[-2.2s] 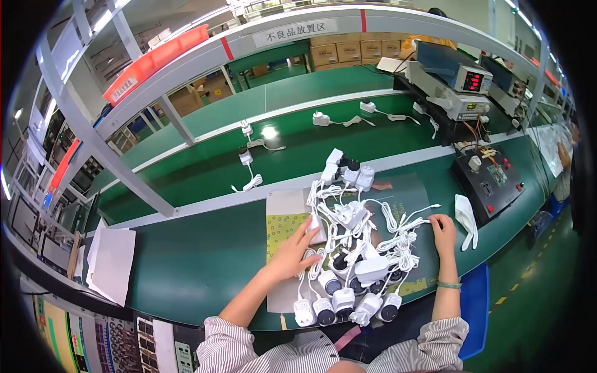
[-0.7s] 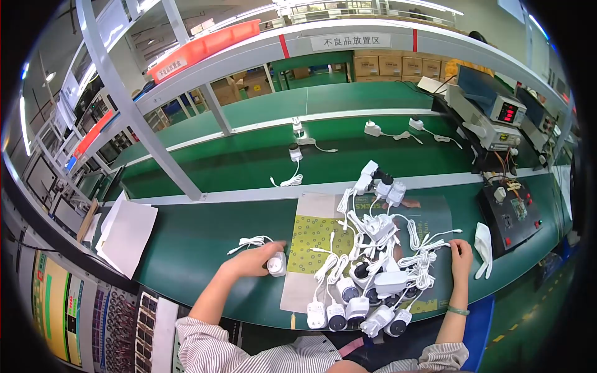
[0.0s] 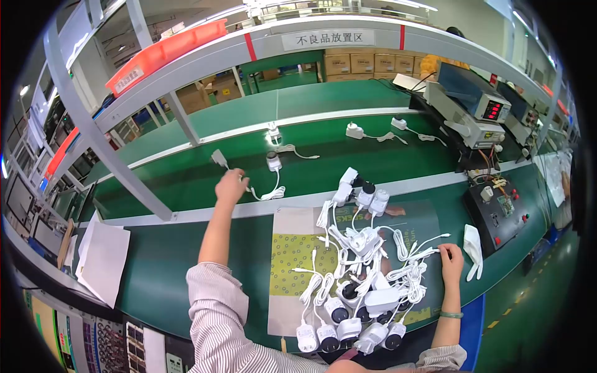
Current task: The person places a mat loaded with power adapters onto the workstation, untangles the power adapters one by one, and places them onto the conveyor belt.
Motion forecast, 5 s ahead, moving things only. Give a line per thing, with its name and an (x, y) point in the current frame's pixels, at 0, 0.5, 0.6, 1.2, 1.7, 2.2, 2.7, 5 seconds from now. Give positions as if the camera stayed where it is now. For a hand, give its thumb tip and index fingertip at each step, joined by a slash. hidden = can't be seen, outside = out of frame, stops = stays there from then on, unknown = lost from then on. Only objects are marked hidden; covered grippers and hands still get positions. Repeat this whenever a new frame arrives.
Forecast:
white power adapter: (219, 158) (302, 138) stops
white adapter with black plug: (273, 161) (279, 158) (279, 165) (349, 139) stops
white power adapter: (307, 338) (307, 338) (307, 338) (307, 338) (310, 341) (240, 275) (255, 273) (264, 150)
white power adapter: (364, 242) (364, 242) (364, 242) (364, 242) (364, 242) (364, 242) (364, 242) (204, 243)
left hand: (247, 181)/(240, 172) (285, 182)/(281, 180) (283, 190)/(278, 190) (301, 235)/(308, 220) (300, 351)/(321, 336) (245, 289)/(233, 269) (258, 281)/(256, 274) (211, 260)/(195, 246)

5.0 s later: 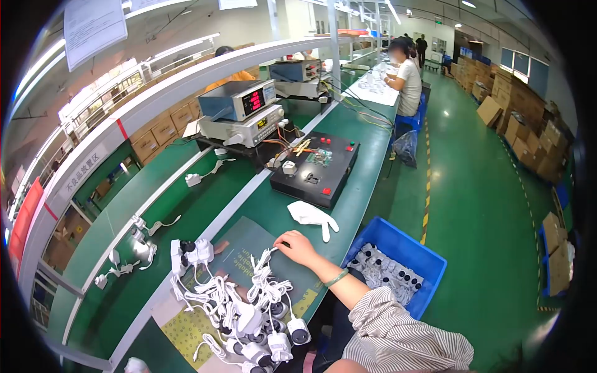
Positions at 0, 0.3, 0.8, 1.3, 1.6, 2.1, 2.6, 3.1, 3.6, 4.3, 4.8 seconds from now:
white power adapter: (136, 366) (168, 358) (172, 365) (91, 303) (91, 292) stops
white power adapter: (248, 319) (248, 319) (248, 319) (248, 319) (248, 319) (247, 319) (193, 305) outside (152, 344) (113, 328) (105, 304)
left hand: outside/(130, 370) (174, 355)/(159, 353) outside (160, 328)/(150, 315) (231, 356)/(227, 342) (235, 347)/(235, 331) (202, 318)/(178, 296) outside (169, 363)/(145, 356) (142, 334)/(118, 323) outside/(253, 364)

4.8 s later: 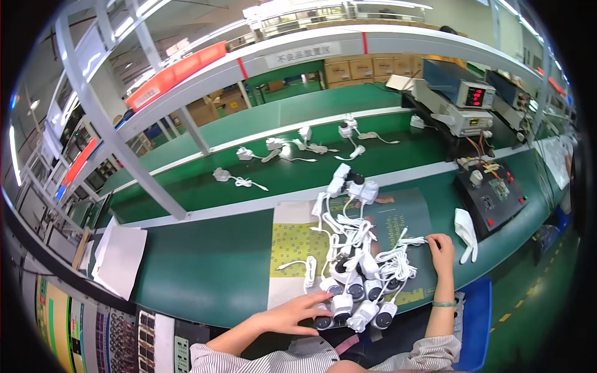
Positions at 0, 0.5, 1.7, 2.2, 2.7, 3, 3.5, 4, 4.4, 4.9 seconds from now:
white adapter with black plug: (322, 318) (311, 291) hidden (250, 251) (244, 248) (245, 243) (243, 247) (257, 265) (258, 269) (239, 237)
left hand: (317, 329)/(331, 312) (303, 303)/(304, 280) (257, 276)/(254, 249) (251, 258)/(245, 243) (247, 254)/(244, 245) (245, 235)/(241, 233) (242, 245)/(239, 237) (253, 268)/(249, 260) (250, 264)/(250, 258) (248, 244)/(246, 238)

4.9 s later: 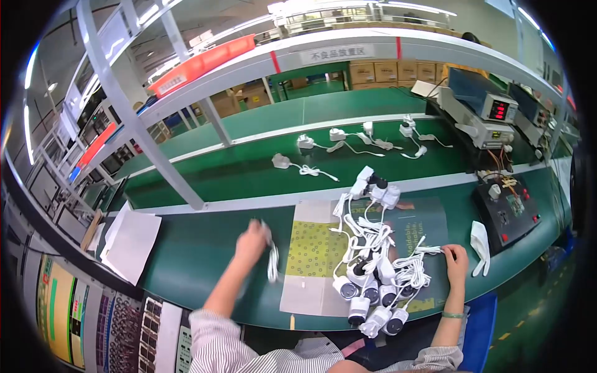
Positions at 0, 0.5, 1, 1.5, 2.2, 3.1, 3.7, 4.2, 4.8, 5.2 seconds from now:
white adapter with black plug: (262, 232) (292, 148) stops
white adapter with black plug: (359, 271) (359, 271) (361, 271) (339, 235) (270, 250) (274, 246) (266, 242) (280, 249) (271, 255) (267, 248)
left hand: (266, 239)/(265, 233) (343, 294)/(352, 270) (358, 292)/(362, 257) (337, 245)/(332, 222) (267, 254)/(263, 233) (278, 252)/(284, 242) (266, 247)/(267, 232) (280, 256)/(283, 240) (274, 264)/(274, 249) (270, 253)/(266, 239)

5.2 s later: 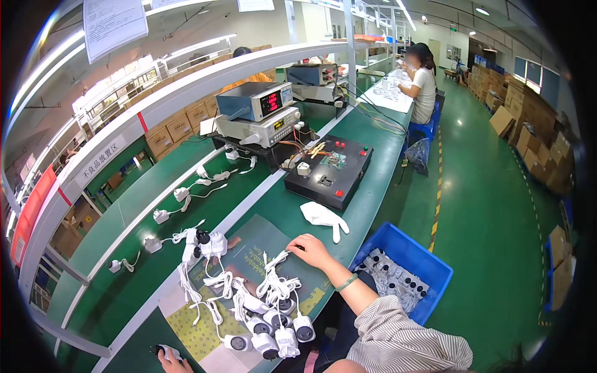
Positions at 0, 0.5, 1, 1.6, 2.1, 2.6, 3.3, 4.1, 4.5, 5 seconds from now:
white adapter with black plug: (168, 352) (159, 344) (159, 357) (90, 284) stops
white adapter with black plug: (236, 343) (236, 343) (236, 343) (236, 343) (222, 333) (147, 352) (184, 360) (171, 362) (176, 368) (168, 364)
left hand: (175, 355)/(162, 346) (176, 353)/(161, 341) (197, 363)/(189, 357) (213, 328)/(202, 313) (227, 342)/(214, 326) (151, 352)/(143, 347) (193, 365)/(178, 355) outside/(185, 367) outside outside

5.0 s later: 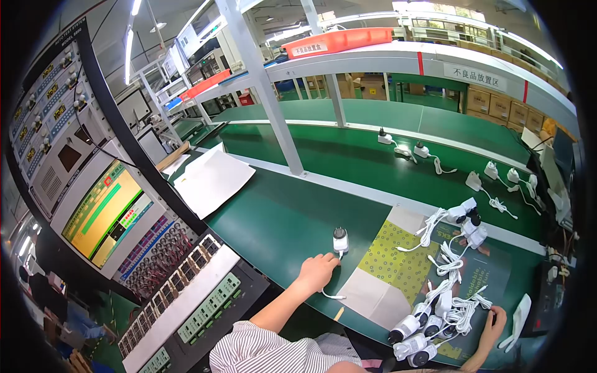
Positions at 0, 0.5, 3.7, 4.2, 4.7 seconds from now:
left hand: (330, 269)/(336, 263) (337, 260)/(346, 249) unknown

